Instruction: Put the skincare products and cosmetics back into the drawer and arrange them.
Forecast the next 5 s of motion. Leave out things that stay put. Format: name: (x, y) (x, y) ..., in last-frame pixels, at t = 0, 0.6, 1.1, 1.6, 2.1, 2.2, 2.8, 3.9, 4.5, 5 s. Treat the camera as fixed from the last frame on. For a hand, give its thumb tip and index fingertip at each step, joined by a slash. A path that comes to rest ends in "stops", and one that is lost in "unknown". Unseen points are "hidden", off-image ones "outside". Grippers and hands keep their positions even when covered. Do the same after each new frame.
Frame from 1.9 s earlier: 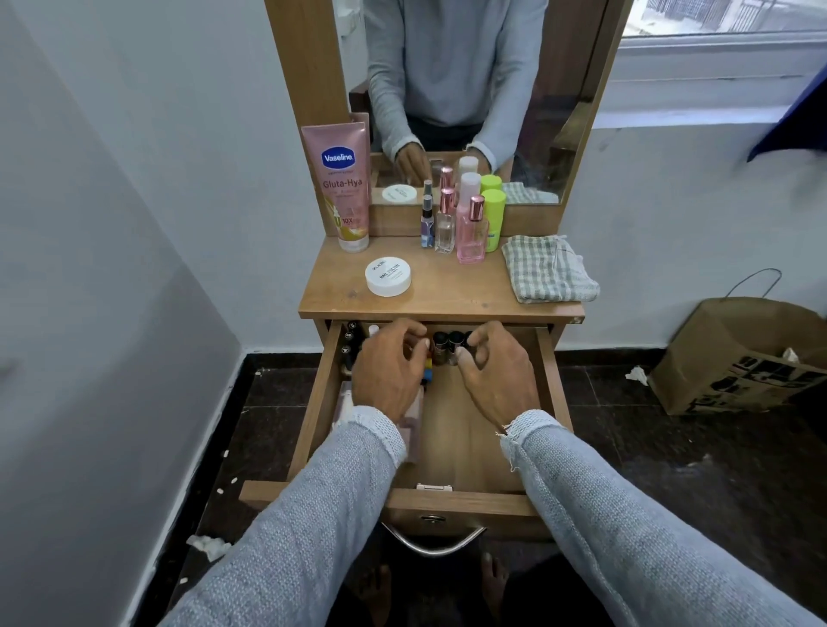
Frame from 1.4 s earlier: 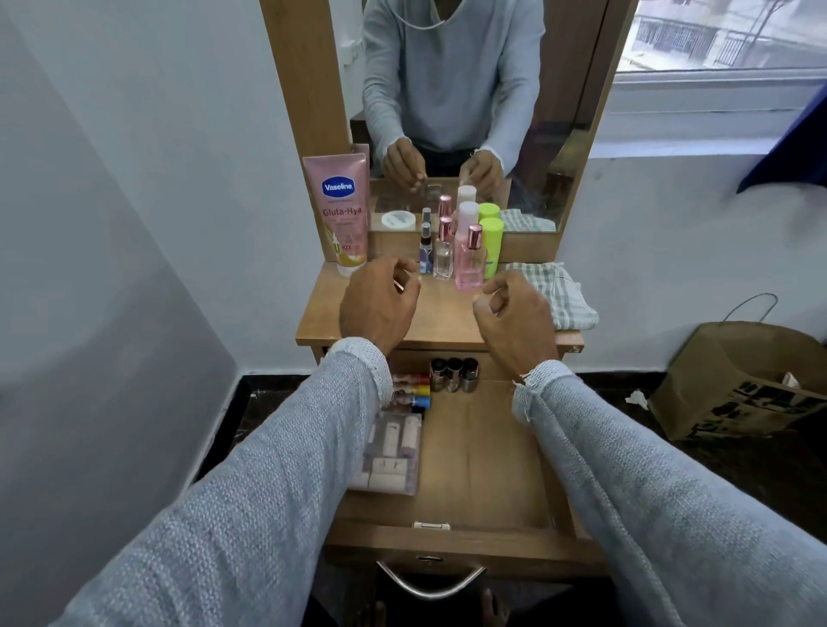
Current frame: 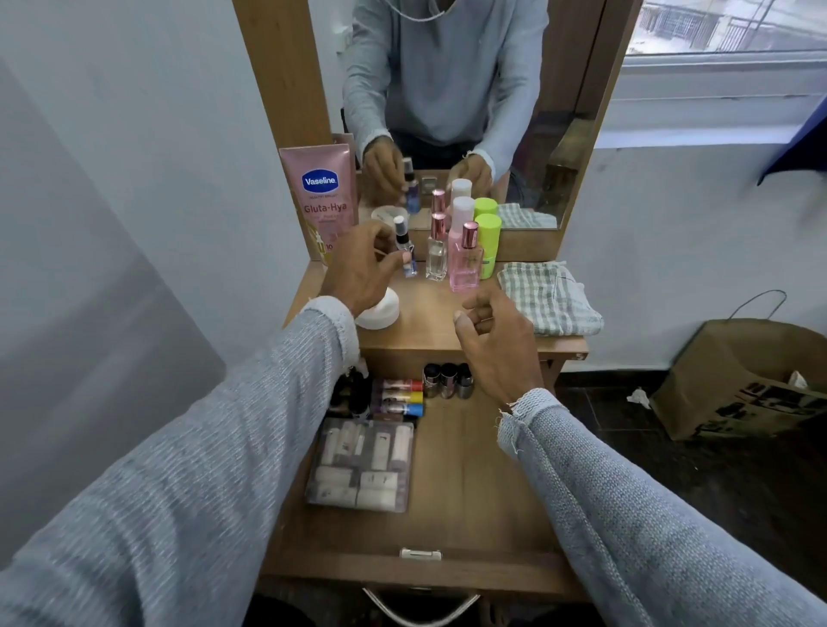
small blue spray bottle: (406, 248) (454, 388) (489, 394) (486, 382) stops
lime green bottle: (487, 246) (487, 246) (487, 246) (487, 246) (487, 246) (487, 246) (487, 246) (487, 246) (498, 247) (506, 363)
left hand: (407, 253)/(399, 244) (451, 401)/(455, 385) (447, 422)/(450, 402) (438, 418)/(444, 399) (437, 418)/(443, 397) (437, 418)/(443, 395) (434, 420)/(440, 399) (446, 349)/(452, 332) (428, 359)/(433, 347) (441, 410)/(445, 395)
right hand: (461, 312)/(468, 305) (447, 409)/(455, 395) (483, 409)/(490, 405) (485, 393)/(485, 391) (497, 393)/(486, 393) (493, 394)/(483, 393) (496, 395)/(485, 395) (507, 250)/(489, 212) (498, 233)/(510, 212) (500, 349)/(517, 319)

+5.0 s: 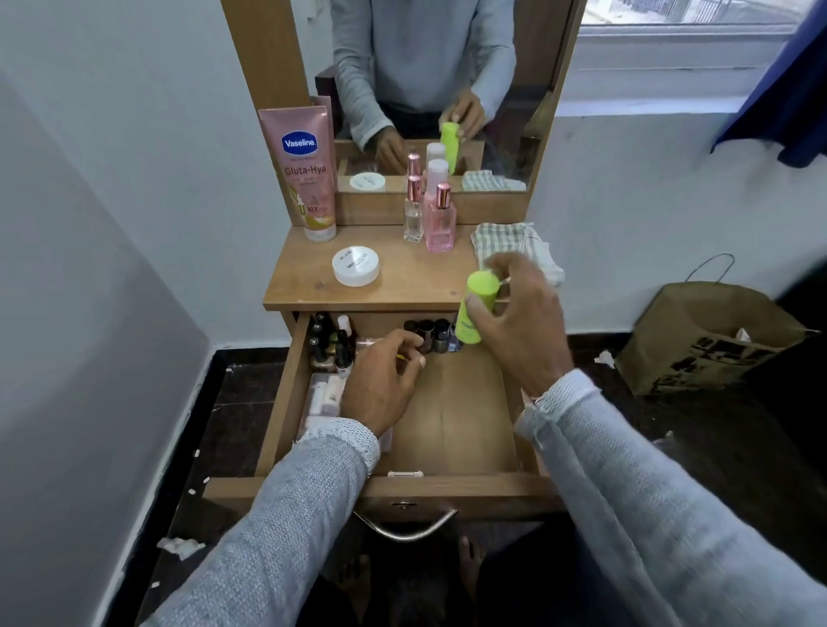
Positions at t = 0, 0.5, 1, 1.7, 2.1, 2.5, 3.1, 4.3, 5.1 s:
lime green bottle: (476, 306) (477, 351) (477, 344) (477, 336) stops
slim clear perfume bottle: (413, 212) (413, 212) (413, 212) (413, 212) (413, 212) (413, 212) (413, 212) (408, 208) (415, 384)
pink perfume bottle with metallic cap: (441, 221) (441, 221) (441, 221) (441, 221) (441, 221) (441, 221) (441, 221) (438, 224) (446, 378)
left hand: (420, 355)/(423, 342) (428, 385)/(425, 372) (430, 387)/(427, 374) (429, 387)/(428, 372) (428, 388)/(429, 372) (428, 387)/(428, 371) (394, 205)/(397, 191) (407, 206)/(400, 168) (416, 375)/(417, 343)
right hand: (470, 294)/(485, 267) (474, 346)/(485, 323) (477, 350)/(488, 319) (471, 363)/(477, 359) (472, 382)/(470, 370) (470, 381)/(469, 369) (459, 218)/(468, 191) (441, 222)/(446, 185) (449, 368)/(448, 333)

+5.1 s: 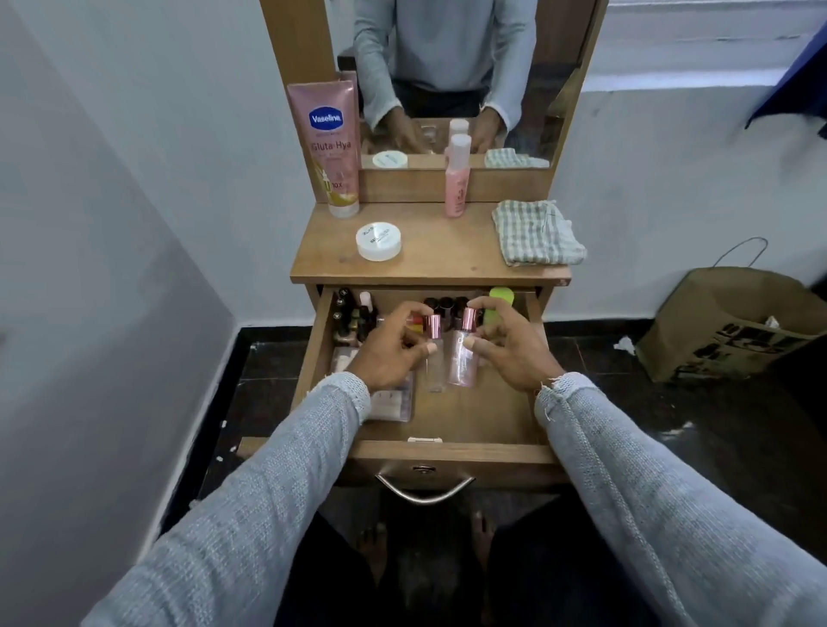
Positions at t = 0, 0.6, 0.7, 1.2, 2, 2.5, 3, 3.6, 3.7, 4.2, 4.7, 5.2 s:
left hand: (435, 346)/(436, 316) (442, 349)/(441, 322) (441, 348)/(440, 319) (436, 352)/(446, 326) (437, 353)/(443, 342) (442, 390)/(453, 336) (431, 379)/(445, 345) (432, 383)/(445, 343) (432, 384)/(443, 344) (434, 380)/(446, 336) (429, 258)/(432, 221) (432, 237)/(431, 201)
right hand: (467, 341)/(467, 308) (466, 357)/(462, 327) (464, 357)/(461, 329) (466, 357)/(464, 330) (466, 353)/(463, 333) (462, 400)/(458, 346) (456, 395)/(453, 348) (457, 394)/(456, 346) (457, 394)/(456, 346) (452, 403)/(456, 342) (465, 194)/(483, 187) (438, 185)/(463, 165)

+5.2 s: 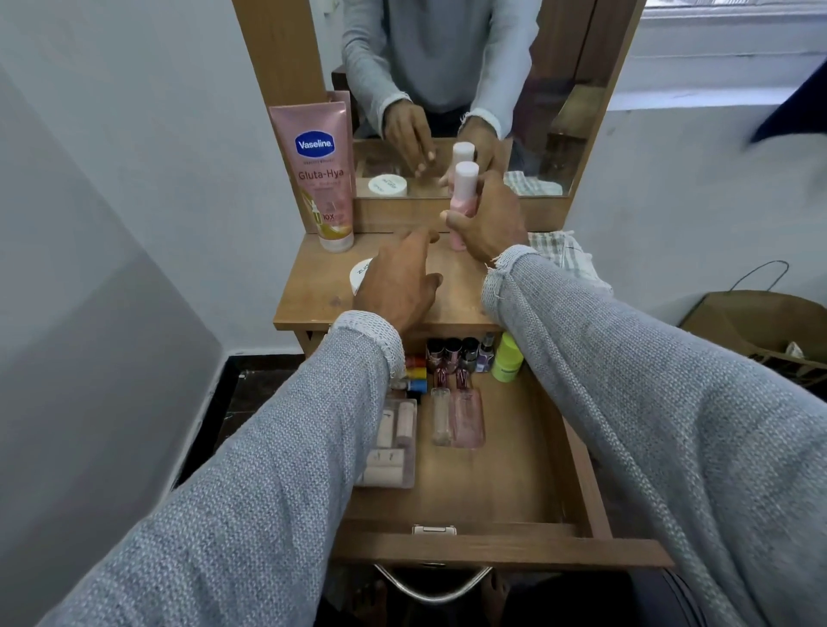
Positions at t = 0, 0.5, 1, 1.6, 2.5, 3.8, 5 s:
pink bottle with white cap: (461, 207) (497, 264) (505, 431) (499, 422) (499, 428) (499, 432) (488, 438)
left hand: (438, 276)/(436, 235) (446, 318)/(445, 277) (440, 437)/(453, 407) (443, 440)/(453, 402) (447, 447)/(457, 405) (444, 435)/(451, 398) (340, 368)/(344, 341)
right hand: (443, 214)/(471, 191) (473, 259)/(505, 244) (485, 431)/(517, 400) (500, 417)/(512, 381) (507, 470)/(497, 417) (476, 446)/(501, 400) (367, 304)/(369, 251)

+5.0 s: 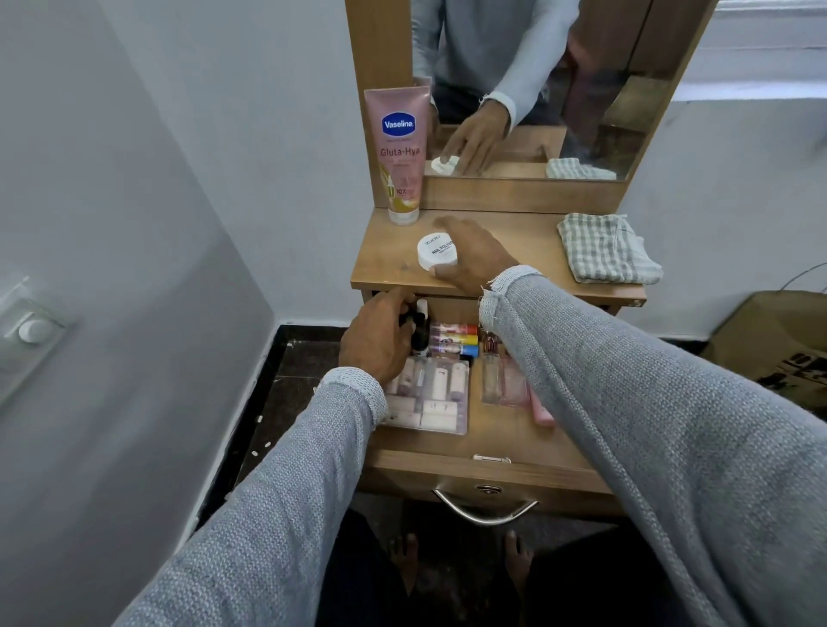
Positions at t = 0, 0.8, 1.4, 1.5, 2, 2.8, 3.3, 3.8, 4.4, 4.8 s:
round white jar: (437, 252) (419, 378) (404, 376) stops
pink Vaseline lotion tube: (401, 154) (401, 154) (401, 154) (401, 154) (401, 154) (399, 154) (390, 150) (438, 271) (466, 369) (463, 409)
left hand: (408, 324)/(412, 301) (382, 349)/(392, 321) (383, 349)/(386, 321) (381, 349)/(387, 322) (376, 346)/(388, 321) (359, 212)/(371, 188) (355, 219)/(368, 195) (413, 244)/(400, 242) (427, 350)/(421, 351) (419, 395)/(419, 393)
right hand: (433, 271)/(436, 224) (409, 409)/(423, 351) (385, 402)/(411, 346) (388, 403)/(412, 351) (385, 401)/(418, 353) (393, 160)/(424, 141) (395, 158)/(416, 150) (448, 276)/(451, 257) (499, 409)/(491, 380) (495, 451)/(486, 395)

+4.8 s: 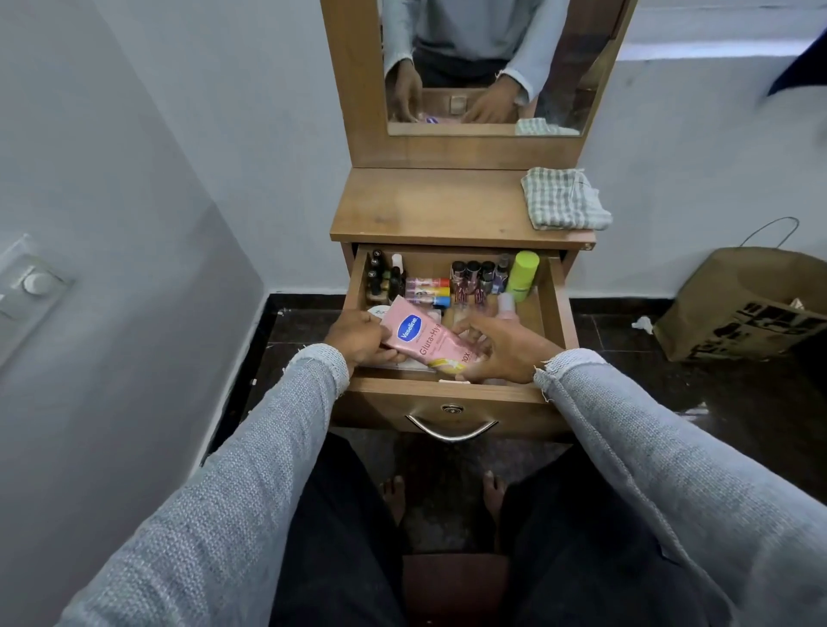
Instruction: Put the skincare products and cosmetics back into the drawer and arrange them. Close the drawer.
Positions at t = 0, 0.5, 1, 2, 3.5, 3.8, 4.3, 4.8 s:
pink Vaseline lotion tube: (430, 340) (436, 356) (436, 358) (437, 359) (449, 334) (449, 334) (449, 334) hidden
wooden drawer with metal handle: (454, 343) (454, 343) (454, 343) (454, 343) (455, 342) (456, 317) (456, 288) (455, 277)
left hand: (393, 333)/(393, 332) (389, 351)/(377, 344) (389, 350)/(377, 340) (383, 348)/(374, 341) (424, 406)/(428, 412) (427, 367)/(431, 372) (430, 314)/(432, 317) (431, 283)/(432, 286)
right hand: (459, 377)/(453, 332) (469, 379)/(458, 336) (471, 381)/(459, 334) (466, 362)/(463, 325) (477, 408)/(465, 418) (476, 366)/(466, 377) (476, 313)/(472, 321) (473, 282)/(470, 290)

